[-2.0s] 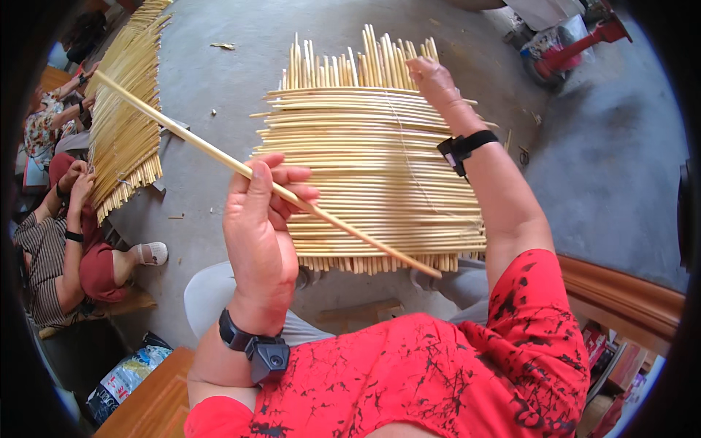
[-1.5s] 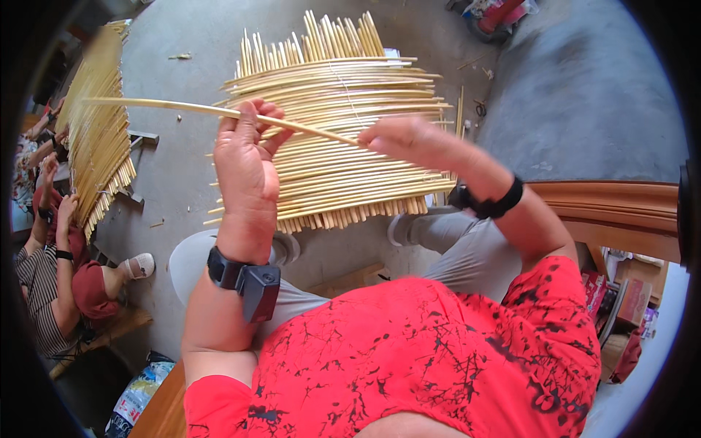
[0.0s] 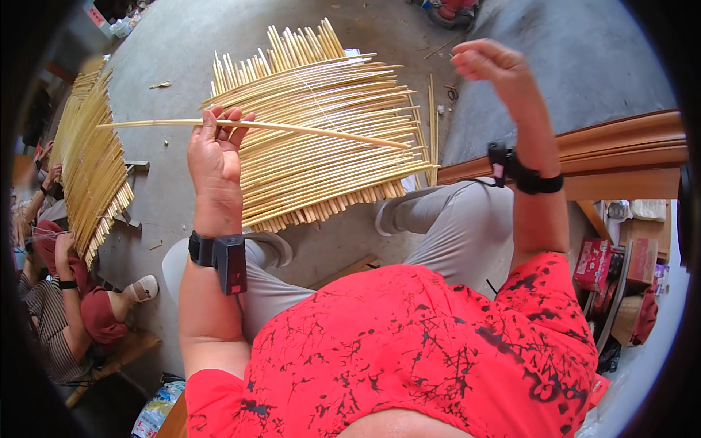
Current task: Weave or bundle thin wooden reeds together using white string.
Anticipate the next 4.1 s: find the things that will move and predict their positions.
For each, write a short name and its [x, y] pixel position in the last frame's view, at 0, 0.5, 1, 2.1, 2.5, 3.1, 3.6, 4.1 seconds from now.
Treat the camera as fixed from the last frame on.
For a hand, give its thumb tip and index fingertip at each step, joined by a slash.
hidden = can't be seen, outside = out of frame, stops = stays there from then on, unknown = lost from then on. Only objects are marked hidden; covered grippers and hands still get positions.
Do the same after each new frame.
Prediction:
long thin wooden reed: [252, 124] [187, 45] [258, 68] [285, 69] [283, 72] [276, 76] [278, 68] [278, 68]
white string: [323, 112] [323, 112] [323, 112] [323, 112] [323, 112] [323, 112] [323, 112] [346, 121]
left hand: [204, 108]/[219, 106] [209, 57]/[209, 47] [265, 64]/[264, 64] [289, 67]/[289, 65] [293, 67]/[295, 65] [288, 69]/[291, 67] [329, 80]/[334, 75] [399, 148]/[403, 143]
right hand: [471, 49]/[458, 46] [475, 184]/[468, 171] [372, 199]/[371, 187] [388, 210]/[382, 192] [394, 209]/[385, 189] [389, 206]/[383, 187] [396, 230]/[398, 214] [398, 235]/[401, 219]

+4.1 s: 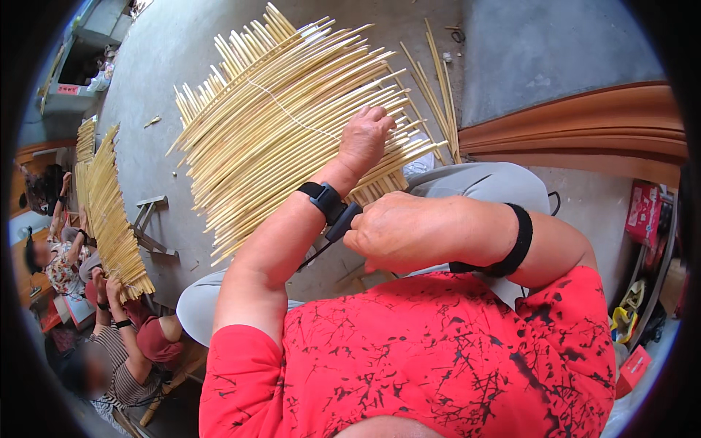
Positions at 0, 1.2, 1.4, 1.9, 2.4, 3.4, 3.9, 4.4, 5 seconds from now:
white string: [307, 126] [321, 84] [314, 85] [314, 119] [325, 119] [295, 141] [280, 172] [269, 215] [236, 169]
left hand: [387, 129]/[390, 123] [347, 68]/[342, 70] [308, 77]/[307, 83] [333, 125]/[332, 115] [346, 105]/[360, 109] [317, 100]/[336, 92] [329, 99]/[351, 95] [284, 137]/[322, 147] [240, 76]/[242, 74]
right hand: [376, 261]/[379, 240] [365, 89]/[364, 97] [359, 83]/[356, 97] [350, 64]/[340, 78] [351, 75]/[348, 65] [342, 155]/[331, 148] [354, 173]/[339, 177] outside/[310, 3] [305, 123]/[303, 128]

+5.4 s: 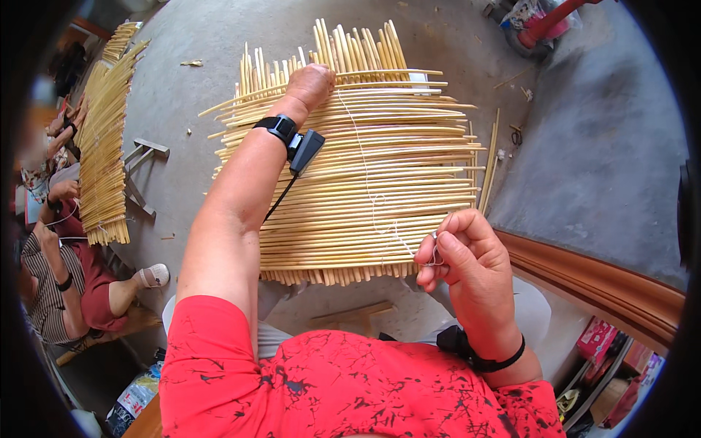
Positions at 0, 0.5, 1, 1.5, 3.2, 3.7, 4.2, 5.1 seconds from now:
pale wooden reed with thick end: [326, 88] [342, 86] [364, 235] [363, 233] [361, 235] [362, 241] [371, 250] [359, 256]
white string: [371, 197] [383, 210] [388, 226] [381, 220] hidden [378, 219] [373, 220] [375, 265]
left hand: [328, 82]/[329, 81] [342, 72]/[337, 70] [344, 209]/[331, 211] [348, 208]/[334, 214] [348, 209]/[335, 215] [350, 214]/[336, 220] [357, 222]/[347, 231] [352, 225]/[351, 225]
right hand: [450, 229]/[446, 229] [424, 217]/[421, 216] [374, 258]/[371, 258] [373, 249]/[370, 249] unknown

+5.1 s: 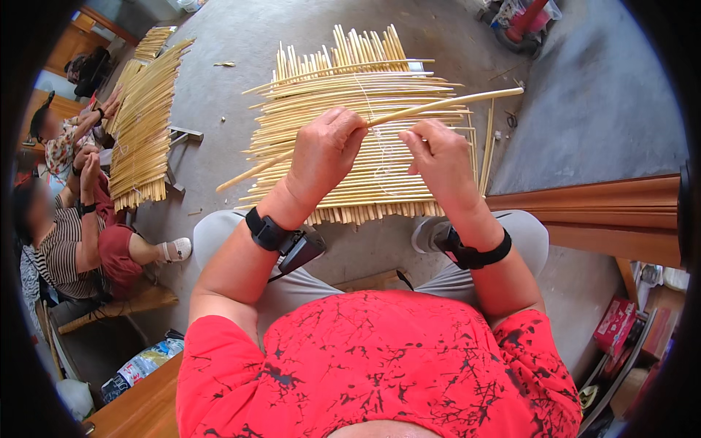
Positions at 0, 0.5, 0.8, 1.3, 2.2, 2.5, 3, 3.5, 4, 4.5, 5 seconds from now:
long thin wooden reed: [337, 68] [337, 68] [337, 68] [337, 68] [337, 68] [337, 68] [337, 68] [336, 39] [350, 97] [359, 126] [365, 128]
pale wooden reed with thick end: [367, 124] [370, 139] [376, 172] [344, 96] [345, 74] [346, 76] stops
white string: [381, 159] [376, 166] [390, 152] [450, 133] [481, 127] [472, 136] [466, 136] [457, 123] [384, 166] [361, 173] [363, 174]
left hand: [363, 127]/[363, 122] [375, 144]/[367, 141] [387, 171]/[385, 171] [357, 91]/[355, 92] [346, 73]/[347, 74] [346, 74]/[345, 74] [335, 65]/[336, 61] [331, 40]/[328, 38] [347, 99]/[342, 96] [362, 127]/[356, 125] [364, 131]/[359, 127]
right hand: [401, 131]/[406, 133] [384, 139]/[388, 135] [404, 117]/[409, 120] [618, 150]/[607, 145] [664, 240]/[659, 255] [654, 210]/[658, 221] [648, 184]/[644, 189] [623, 148]/[615, 134] [421, 150]/[413, 152] [376, 157]/[373, 161] [378, 155]/[375, 158]

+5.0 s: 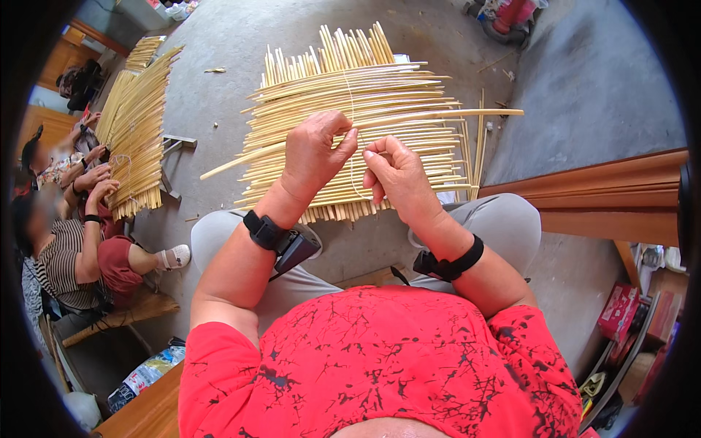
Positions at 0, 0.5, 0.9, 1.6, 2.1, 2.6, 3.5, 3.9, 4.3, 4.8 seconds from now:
long thin wooden reed: [353, 125] [354, 127] [354, 127] [354, 128] [355, 128] [359, 138] [349, 151] [322, 169] [327, 71] [330, 71]
white string: [353, 170] [353, 169] [353, 168] [353, 170] [353, 170] [357, 186] [340, 117] [370, 160] [400, 103] [436, 104]
left hand: [351, 128]/[346, 124] [352, 129]/[346, 126] [355, 130]/[345, 128] [351, 129]/[344, 128] [353, 129]/[346, 129] [360, 140]/[358, 136] [365, 149]/[364, 144] [367, 162]/[368, 165] [342, 71]/[339, 71] [338, 68]/[336, 68]
right hand: [367, 150]/[364, 154] [366, 151]/[362, 154] [367, 151]/[360, 154] [366, 152]/[360, 155] [366, 151]/[361, 155] [372, 150]/[366, 156] [376, 147]/[382, 143] [408, 79]/[414, 87] [515, 164]/[525, 163] [609, 205]/[605, 208]

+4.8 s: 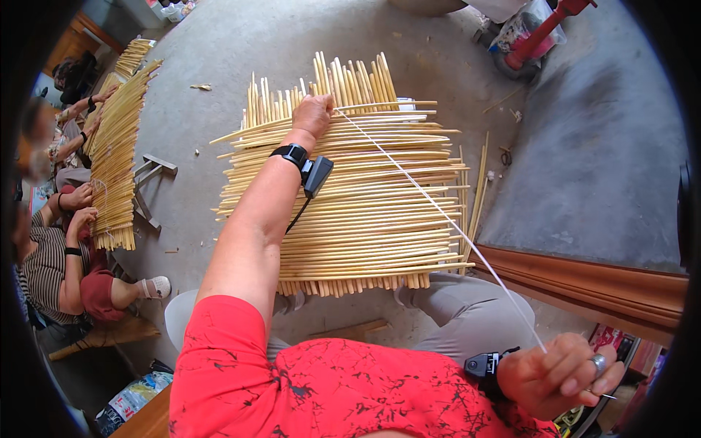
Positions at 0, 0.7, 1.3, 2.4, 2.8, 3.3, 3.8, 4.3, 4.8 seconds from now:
white string: [449, 219] [480, 220] [472, 234] [433, 220] [420, 213] [417, 216] [414, 218] [420, 212] [432, 208]
left hand: [332, 107]/[329, 106] [328, 109]/[329, 110] [344, 124]/[335, 101] [348, 131]/[328, 106] [348, 128]/[328, 105] [330, 122]/[305, 106] [321, 126]/[303, 110] [324, 125]/[312, 108] [324, 122]/[309, 95]
right hand: [590, 399]/[590, 388] [623, 394]/[612, 402] [628, 355]/[618, 347] [619, 305]/[605, 304] [618, 307]/[602, 303] [612, 295]/[600, 285] [607, 293]/[598, 278] [608, 292]/[601, 269] [613, 262]/[607, 250]

